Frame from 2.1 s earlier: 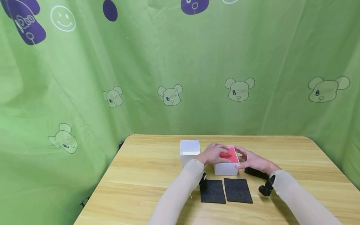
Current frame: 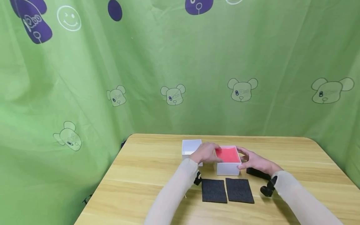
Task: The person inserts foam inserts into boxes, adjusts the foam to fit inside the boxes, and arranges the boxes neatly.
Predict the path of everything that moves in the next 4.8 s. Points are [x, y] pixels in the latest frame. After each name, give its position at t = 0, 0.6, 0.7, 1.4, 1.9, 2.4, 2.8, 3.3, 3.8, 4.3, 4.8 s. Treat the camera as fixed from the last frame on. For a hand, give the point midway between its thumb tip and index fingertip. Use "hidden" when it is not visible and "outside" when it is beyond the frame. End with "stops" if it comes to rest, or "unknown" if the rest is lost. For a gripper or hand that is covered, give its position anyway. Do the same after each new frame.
white open box: [190, 150] [190, 150] [190, 150] [190, 150] [192, 153] [193, 153] [193, 154] stops
black foam sheet: [258, 173] [258, 173] [258, 173] [258, 173] [258, 173] [258, 166] [257, 167] [256, 166] [258, 156] [246, 146] [230, 142]
left hand: [231, 155] [209, 147] [205, 146] [194, 147] [195, 148] [195, 149] [195, 149] [195, 151] [195, 152] stops
right hand: [243, 155] [243, 155] [244, 155] [261, 160] [267, 165] [267, 166] [266, 167] [267, 166] [267, 157] [257, 147] [240, 143]

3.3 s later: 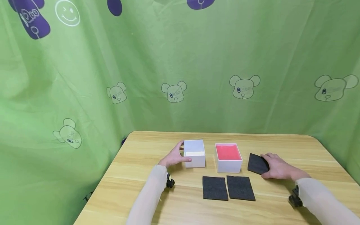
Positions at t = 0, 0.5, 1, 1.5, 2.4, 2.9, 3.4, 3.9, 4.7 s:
white open box: [195, 154] [195, 155] [194, 155] [194, 155] [193, 157] [194, 160] stops
black foam sheet: [258, 164] [260, 154] [249, 145] [233, 140] [208, 146] [199, 150] [195, 151] [192, 151] [192, 151]
right hand: [268, 165] [269, 155] [258, 145] [242, 141] [217, 144] [208, 148] [205, 150] [203, 150] [200, 151]

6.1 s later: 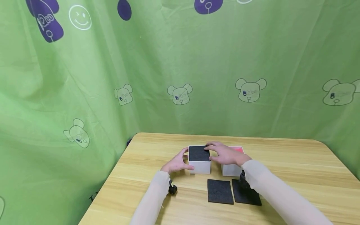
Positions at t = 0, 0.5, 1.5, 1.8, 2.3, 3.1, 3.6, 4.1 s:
right hand: [214, 152] [214, 153] [212, 155] [208, 155] [203, 155] [211, 152] [232, 152] [248, 168]

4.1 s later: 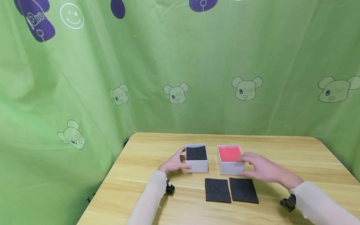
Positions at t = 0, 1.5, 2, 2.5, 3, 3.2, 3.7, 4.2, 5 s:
black foam sheet: [244, 190] [243, 190] [242, 190] [241, 190] [242, 191] [241, 191] [242, 189] [241, 187] [227, 174]
right hand: [245, 167] [251, 189] [249, 188] [249, 189] [248, 188] [247, 189] [247, 187] [246, 184] [233, 170]

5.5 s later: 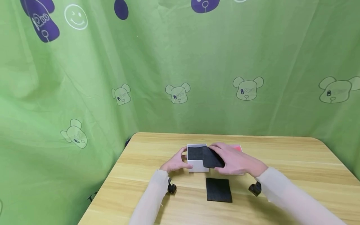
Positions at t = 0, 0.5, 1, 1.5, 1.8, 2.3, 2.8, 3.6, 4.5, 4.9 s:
black foam sheet: [212, 158] [202, 152] [198, 151] stops
right hand: [220, 156] [210, 150] [207, 149] [205, 150] [204, 150] [202, 150] [202, 149] [201, 151] [205, 151] [208, 151]

